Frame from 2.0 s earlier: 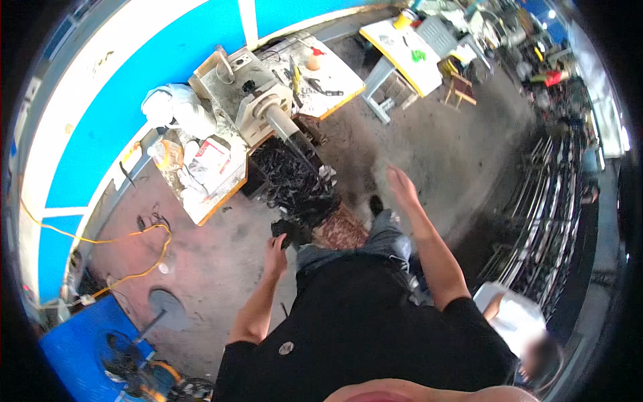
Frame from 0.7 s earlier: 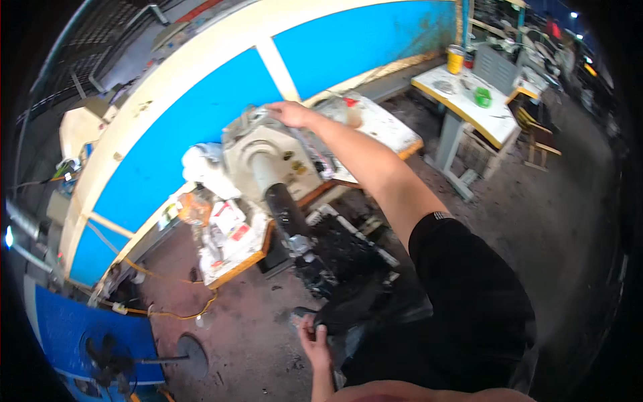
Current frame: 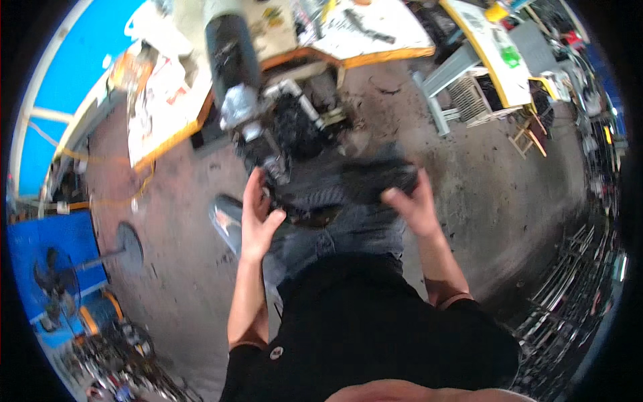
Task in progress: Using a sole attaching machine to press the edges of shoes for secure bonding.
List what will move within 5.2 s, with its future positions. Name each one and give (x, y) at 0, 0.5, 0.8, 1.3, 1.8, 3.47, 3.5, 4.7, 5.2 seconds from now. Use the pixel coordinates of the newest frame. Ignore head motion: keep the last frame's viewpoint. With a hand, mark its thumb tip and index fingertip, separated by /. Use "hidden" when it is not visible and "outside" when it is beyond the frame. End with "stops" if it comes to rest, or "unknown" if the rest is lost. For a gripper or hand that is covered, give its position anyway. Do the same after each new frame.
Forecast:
black leather shoe: (340, 187) (340, 172) (349, 167) (347, 162) (297, 171) (291, 181) (291, 179) (336, 163) (336, 164)
left hand: (287, 213)/(254, 174) (302, 213)/(261, 164) (307, 216)/(265, 162) (292, 217)/(260, 179) (238, 227)/(206, 189) (291, 202)/(273, 170) (291, 202)/(272, 171) (295, 203)/(277, 163) (299, 202)/(281, 163)
right hand: (384, 193)/(394, 161) (413, 176)/(406, 145) (421, 169)/(417, 129) (417, 161)/(417, 115) (357, 165)/(352, 117) (303, 205)/(292, 146) (306, 205)/(295, 143) (380, 174)/(379, 118) (383, 176)/(379, 120)

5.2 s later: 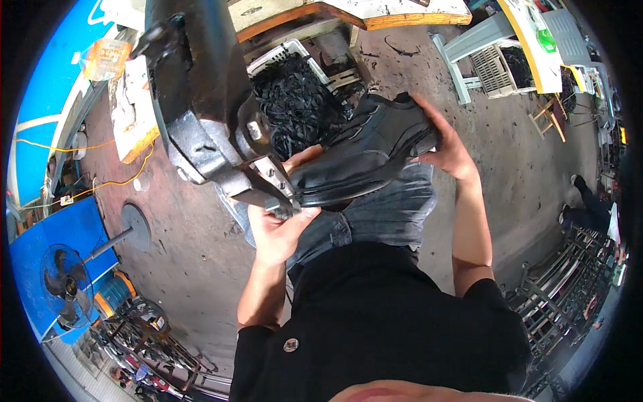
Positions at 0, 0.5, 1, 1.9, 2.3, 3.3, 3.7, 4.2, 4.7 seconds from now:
black leather shoe: (364, 153) (381, 139) (362, 147) (311, 184) (308, 177) (357, 158) (358, 141) (328, 181) (310, 179)
left hand: (320, 210)/(296, 157) (305, 208)/(274, 154) (257, 202)/(250, 168) (304, 221)/(271, 160) (314, 216)/(272, 164) (317, 218)/(279, 175) (297, 178)/(290, 162) (324, 202)/(290, 150) (294, 207)/(270, 162)
right hand: (413, 164)/(415, 97) (441, 157)/(450, 79) (431, 194)/(440, 82) (331, 211)/(298, 139) (330, 226)/(316, 125) (430, 175)/(422, 119) (408, 170)/(414, 123) (348, 203)/(343, 151) (311, 206)/(304, 152)

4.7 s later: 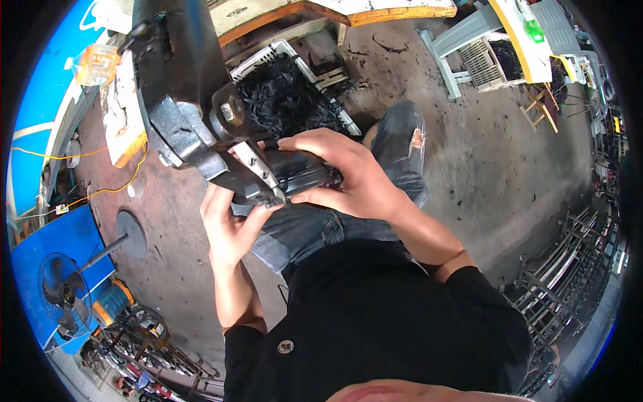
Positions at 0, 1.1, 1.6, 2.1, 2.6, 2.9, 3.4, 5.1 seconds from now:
black leather shoe: (296, 173) (314, 161) (318, 152) (344, 136) (363, 116) (337, 127) (329, 178) (313, 151)
left hand: (282, 202)/(257, 157) (306, 208)/(280, 157) (301, 206)/(273, 154) (299, 196)/(268, 148) (276, 199)/(244, 160) (253, 213)/(234, 178) (270, 159)/(317, 138) (312, 198)/(278, 137)
right hand: (299, 200)/(290, 145) (332, 178)/(338, 115) (353, 167)/(350, 109) (395, 143)/(394, 75) (422, 144)/(419, 51) (396, 153)/(382, 57) (354, 224)/(355, 193) (326, 198)/(339, 139)

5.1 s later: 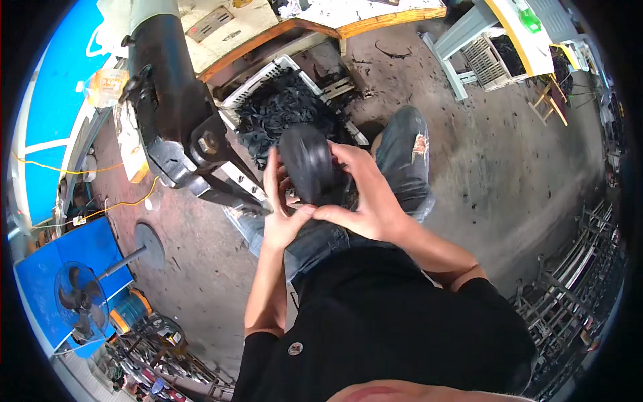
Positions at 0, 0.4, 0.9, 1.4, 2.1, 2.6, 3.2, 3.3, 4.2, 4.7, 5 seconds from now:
black leather shoe: (309, 164) (299, 184) (285, 170) (290, 177) (318, 163) (322, 158) (335, 149) (340, 144) (283, 204) (276, 210) (277, 211)
left hand: (311, 208)/(279, 152) (298, 206)/(268, 167) (284, 205)/(258, 173) (285, 204)/(252, 173) (309, 211)/(279, 167) (304, 211)/(267, 171) (299, 205)/(261, 166) (297, 207)/(257, 170) (189, 196)/(221, 149) (181, 210)/(217, 157) (199, 217)/(222, 187)
right hand: (323, 208)/(331, 151) (312, 209)/(297, 161) (304, 203)/(282, 160) (309, 199)/(271, 155) (345, 185)/(348, 120) (359, 166)/(364, 112) (387, 149)/(384, 92) (396, 144)/(387, 85) (348, 239)/(361, 229) (349, 237)/(361, 227) (359, 218)/(357, 207)

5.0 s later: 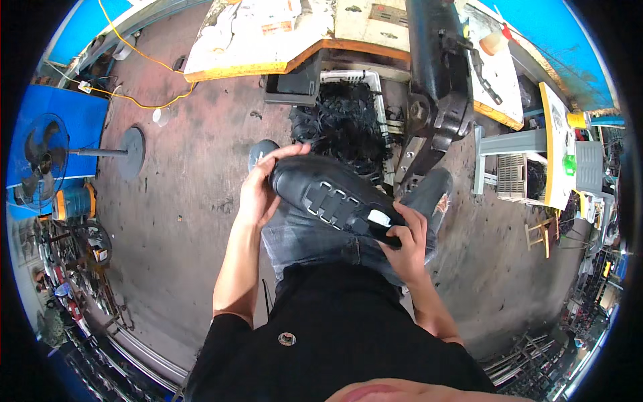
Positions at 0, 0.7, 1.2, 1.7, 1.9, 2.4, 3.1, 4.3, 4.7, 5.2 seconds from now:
black leather shoe: (334, 197) (291, 196) (251, 323) (250, 383) (230, 399) outside outside outside stops
left hand: (263, 155)/(299, 144) (248, 197)/(247, 191) (231, 357)/(232, 342) (271, 400)/(274, 390) outside/(249, 396) outside outside (86, 370)/(84, 370) unknown
right hand: (383, 242)/(395, 232) (501, 13)/outside outside (402, 111)/(378, 103) (397, 220)/(392, 222) (231, 308)/(236, 307) (168, 296)/(168, 297) (98, 295)/(98, 294) (91, 296)/(91, 296) (106, 300)/(106, 299)

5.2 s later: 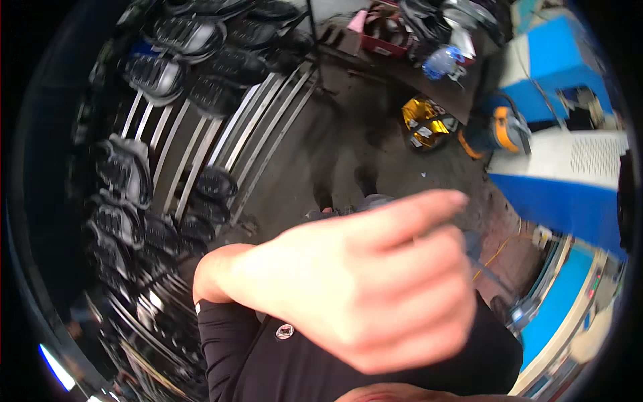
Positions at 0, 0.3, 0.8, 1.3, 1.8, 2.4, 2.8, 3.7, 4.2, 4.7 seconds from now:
left hand: (430, 296)/(437, 281) (395, 219)/(390, 214) (343, 267)/(339, 265) (345, 297)/(344, 295) (363, 306)/(364, 304) (345, 295)/(343, 293) (324, 302)/(323, 300) unknown
right hand: (379, 229)/(379, 232) (421, 136)/(420, 136) (411, 194)/(412, 194) (395, 210)/(400, 209) (383, 216)/(386, 212) (388, 229)/(389, 223) (395, 229)/(395, 226) (404, 227)/(405, 226) (399, 223)/(401, 223) (394, 226)/(394, 224)

